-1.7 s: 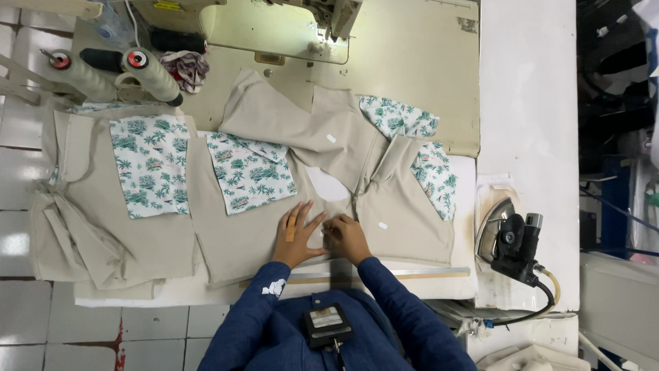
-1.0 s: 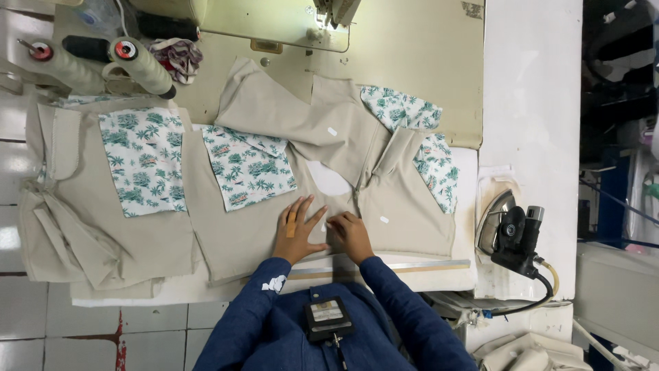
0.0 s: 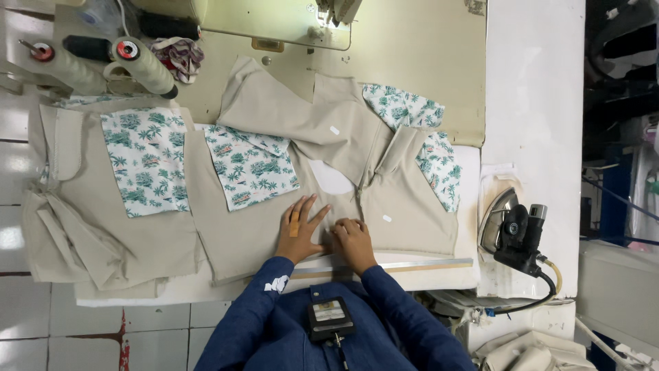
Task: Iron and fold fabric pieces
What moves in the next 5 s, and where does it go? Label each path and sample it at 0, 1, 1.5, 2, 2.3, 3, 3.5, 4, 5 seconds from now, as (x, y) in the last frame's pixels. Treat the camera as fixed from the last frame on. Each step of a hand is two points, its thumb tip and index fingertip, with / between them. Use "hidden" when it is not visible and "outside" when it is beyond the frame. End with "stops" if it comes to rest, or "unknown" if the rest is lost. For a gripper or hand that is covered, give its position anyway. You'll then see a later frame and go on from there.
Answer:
beige shorts piece with leaf-print pockets: (336, 183) (329, 179) (346, 191) (371, 187) (377, 201) (341, 157) (325, 174) (327, 155) (332, 195)
left hand: (322, 251)/(330, 211) (242, 146)/(230, 124) (228, 196)/(233, 192) (310, 246)/(308, 247) (406, 183)/(397, 165) (234, 197)/(230, 197) (286, 127)/(250, 115) (231, 198)/(205, 196) (219, 256)/(212, 258)
right hand: (334, 239)/(334, 236) (335, 102)/(357, 91) (331, 117)/(332, 113) (354, 235)/(367, 211) (364, 277)/(371, 277) (495, 260)/(496, 253) (463, 122)/(473, 98) (433, 195)/(451, 186) (453, 238)/(462, 237)

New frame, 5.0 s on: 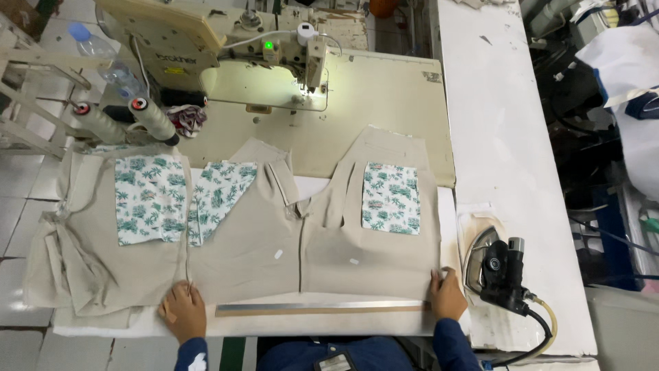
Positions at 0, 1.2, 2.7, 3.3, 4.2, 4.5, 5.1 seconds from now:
long metal ruler strip: (324, 308) (324, 277) (327, 281) (323, 280) (331, 282) (332, 285) (331, 275)
black and silver steam iron: (496, 270) (496, 270) (498, 305) (443, 310) (359, 306) (333, 302) (315, 298)
left hand: (194, 290)/(188, 291) (317, 282)/(311, 275) (417, 301)/(420, 304) (373, 301)/(368, 297) (305, 298)/(300, 296) (309, 286)/(303, 285) (276, 296)/(274, 295)
right hand: (434, 279)/(444, 280) (429, 302)/(430, 294) (490, 285)/(497, 305) (422, 325)/(427, 318) (339, 323)/(351, 318) (313, 322)/(326, 314) (292, 317)/(308, 314)

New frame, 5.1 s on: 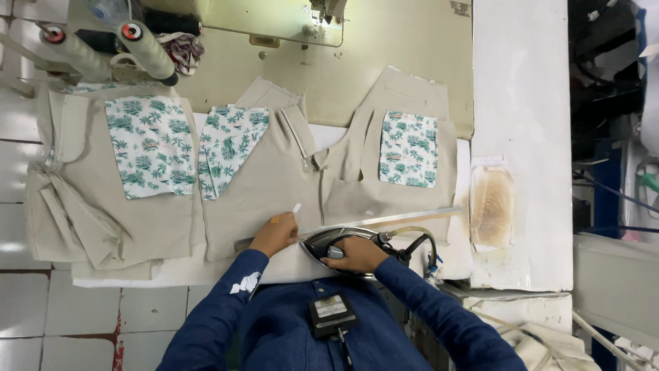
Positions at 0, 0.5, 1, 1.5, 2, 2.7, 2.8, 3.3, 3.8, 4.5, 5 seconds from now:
beige shorts piece with leaf-print pockets: (327, 188) (327, 188) (327, 188) (327, 188) (327, 188) (327, 188) (327, 188) (327, 188) (329, 188) (335, 169) (339, 76)
long metal ruler strip: (350, 225) (351, 226) (347, 227) (347, 227) (347, 227) (347, 227) (354, 222) (367, 235) (409, 269) stops
black and silver steam iron: (345, 250) (317, 252) (290, 251) (269, 252) (261, 255) (309, 251) (360, 252) (497, 233) (501, 217) stops
left hand: (296, 244)/(294, 243) (273, 251)/(265, 251) (237, 255)/(230, 258) (218, 255)/(212, 256) (144, 283)/(138, 281) (245, 225)/(247, 215) (290, 227)/(294, 218) (346, 247)/(348, 242) (255, 149)/(262, 129) (267, 115)/(265, 100) (184, 172)/(199, 164)
right hand: (321, 267)/(333, 262) (296, 273)/(311, 266) (266, 273)/(286, 267) (249, 279)/(264, 266) (233, 282)/(251, 266) (274, 259)/(295, 255) (342, 250)/(352, 254) (517, 203)/(509, 227) (426, 145)/(424, 124) (418, 124)/(423, 118) (514, 163)/(498, 129)

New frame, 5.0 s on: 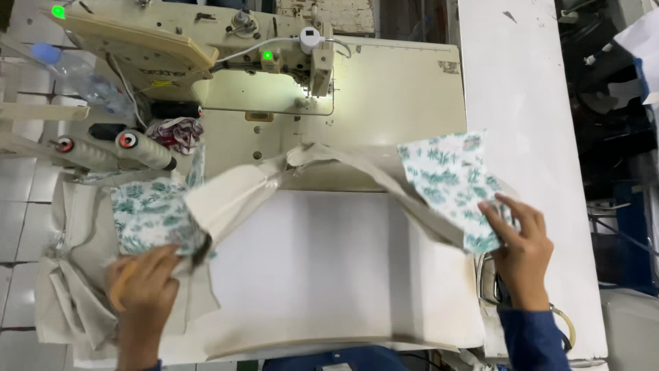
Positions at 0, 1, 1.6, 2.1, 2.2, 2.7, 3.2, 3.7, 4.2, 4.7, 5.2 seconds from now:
beige shorts piece with leaf-print pockets: (319, 160) (350, 207) (317, 262) (342, 268) (341, 267) (341, 267) (339, 265) (343, 265) (339, 270) (377, 251) outside
black and silver steam iron: (496, 283) (496, 283) (496, 283) (496, 283) (510, 274) (480, 305) (435, 250) (456, 305) (512, 265) stops
left hand: (168, 268)/(183, 259) (280, 233)/(261, 237) (314, 329)/(329, 323) (290, 307)/(291, 295) (289, 310)/(290, 301) (281, 309)/(259, 299) (302, 298)/(277, 298) (307, 304)/(274, 288) (309, 300)/(283, 275) (375, 324)/(380, 300) (330, 296)/(330, 290)
right hand: (504, 240)/(482, 209) (405, 253)/(402, 246) (328, 334)/(333, 308) (469, 302)/(484, 292) (501, 281)/(528, 275) (476, 295)/(486, 305) (433, 231)/(440, 249) (455, 309)/(457, 295) (505, 262)/(542, 259) (389, 302)/(381, 294) outside

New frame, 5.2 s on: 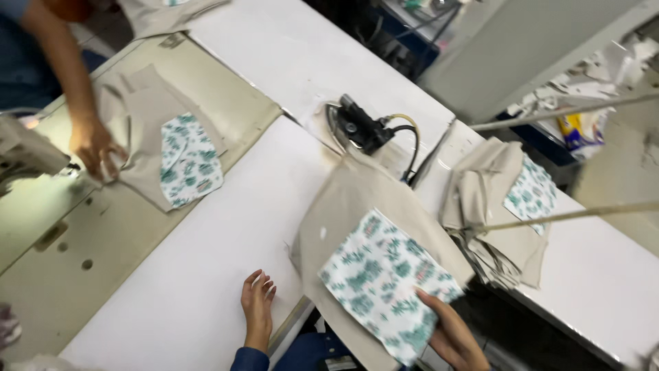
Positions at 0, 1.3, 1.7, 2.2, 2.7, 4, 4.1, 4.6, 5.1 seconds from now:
beige shorts piece with leaf-print pockets: (376, 258) (457, 202) stops
beige shorts piece with leaf-print pockets: outside outside outside outside (166, 343) (236, 245) (234, 245) (235, 253) (235, 253)
left hand: (262, 281)/(261, 278) (231, 327)/(227, 322) outside outside outside outside outside outside (255, 305)/(231, 293)
right hand: (420, 300)/(411, 286) (463, 263)/(460, 268) (315, 291)/(329, 286) outside (268, 233)/(258, 233) (337, 188)/(347, 194) (337, 188)/(348, 194) (336, 201)/(336, 178) (298, 228)/(297, 208)

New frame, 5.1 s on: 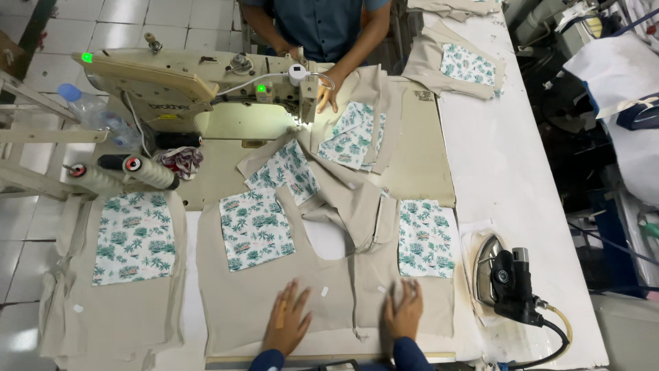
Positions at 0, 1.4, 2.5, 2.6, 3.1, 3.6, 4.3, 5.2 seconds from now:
long metal ruler strip: (329, 360) (324, 361) (368, 313) (372, 312) (339, 307) (329, 307) (330, 311) (326, 313)
black and silver steam iron: (507, 279) (507, 279) (507, 279) (507, 279) (507, 279) (507, 279) (508, 277) (487, 352)
left hand: (311, 317)/(308, 291) (298, 365)/(290, 354) (346, 329)/(339, 311) (347, 324)/(344, 318) (329, 318)/(314, 309) (407, 345)/(410, 332) (436, 333)/(438, 334) (429, 335)/(429, 333)
right hand: (390, 300)/(404, 285) (343, 362)/(352, 352) (402, 334)/(402, 317) (419, 331)/(416, 323) (433, 328)/(431, 319) (445, 330)/(450, 326) (476, 308)/(486, 294) (470, 363)/(489, 364)

